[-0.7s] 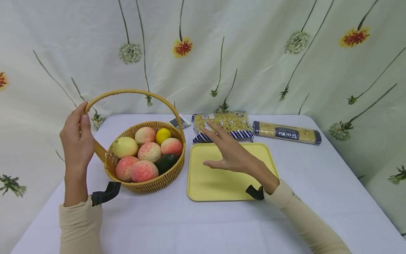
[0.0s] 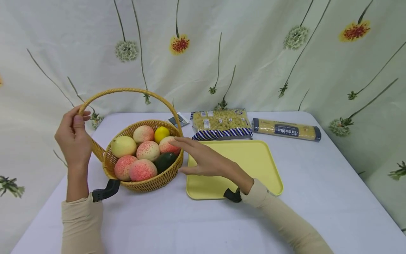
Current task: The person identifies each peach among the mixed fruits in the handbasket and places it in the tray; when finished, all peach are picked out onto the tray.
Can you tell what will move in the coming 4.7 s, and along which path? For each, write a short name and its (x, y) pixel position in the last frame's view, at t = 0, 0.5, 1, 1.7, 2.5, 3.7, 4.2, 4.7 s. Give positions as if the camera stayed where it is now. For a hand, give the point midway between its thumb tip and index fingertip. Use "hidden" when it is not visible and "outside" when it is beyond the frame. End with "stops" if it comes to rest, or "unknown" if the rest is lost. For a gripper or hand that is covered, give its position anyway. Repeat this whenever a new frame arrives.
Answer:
right hand: (167, 156) (143, 162) (128, 166) (126, 170) (129, 168) (122, 171) (125, 170) (125, 164)

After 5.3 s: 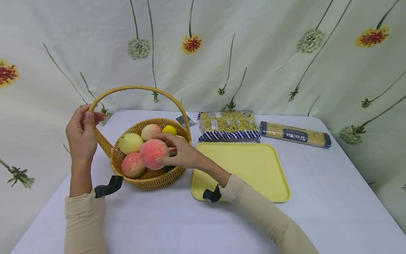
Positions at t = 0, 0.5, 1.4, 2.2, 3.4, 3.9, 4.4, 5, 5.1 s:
pink peach: (154, 154) (172, 152) (196, 146) (206, 146) (207, 152) stops
right hand: (147, 150) (166, 147) (187, 141) (198, 141) (198, 146) (199, 145) (199, 145) (197, 141) (196, 139)

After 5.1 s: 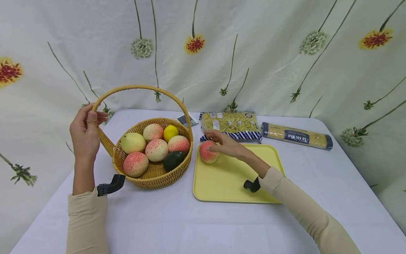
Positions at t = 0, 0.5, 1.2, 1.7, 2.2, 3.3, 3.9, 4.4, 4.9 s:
right hand: (198, 139) (188, 139) (161, 153) (144, 154) (135, 150) (126, 155) (123, 163) (124, 161) (127, 160)

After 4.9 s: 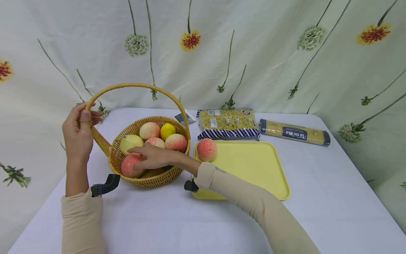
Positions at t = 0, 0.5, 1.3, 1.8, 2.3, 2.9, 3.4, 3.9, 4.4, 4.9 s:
pink peach: (133, 165) (135, 167) (137, 168) (139, 170) (140, 169) (138, 161) (138, 160) (146, 156) (155, 155) (167, 152)
right hand: (124, 160) (127, 158) (130, 165) (132, 166) (132, 168) (127, 159) (130, 157) (136, 151) (145, 152) (156, 148)

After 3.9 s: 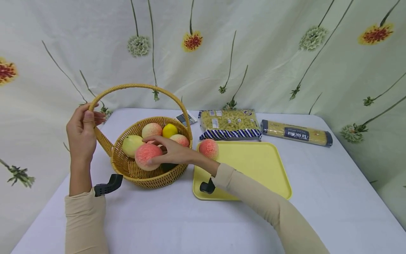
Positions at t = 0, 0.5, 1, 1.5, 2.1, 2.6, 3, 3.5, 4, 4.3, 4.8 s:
pink peach: (148, 157) (158, 156) (170, 153) (186, 149) (201, 149) (213, 147) (221, 144) (229, 141) (233, 142) (233, 144) (234, 148)
right hand: (139, 152) (148, 152) (159, 148) (175, 145) (190, 146) (202, 141) (211, 140) (218, 137) (223, 138) (223, 140) (224, 144)

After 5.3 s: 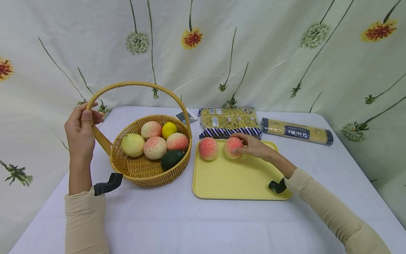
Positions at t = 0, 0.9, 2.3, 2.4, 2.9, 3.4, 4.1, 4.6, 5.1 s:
right hand: (223, 144) (224, 145) (223, 139) (223, 135) (206, 133) (184, 141) (157, 142) (145, 142) (141, 142)

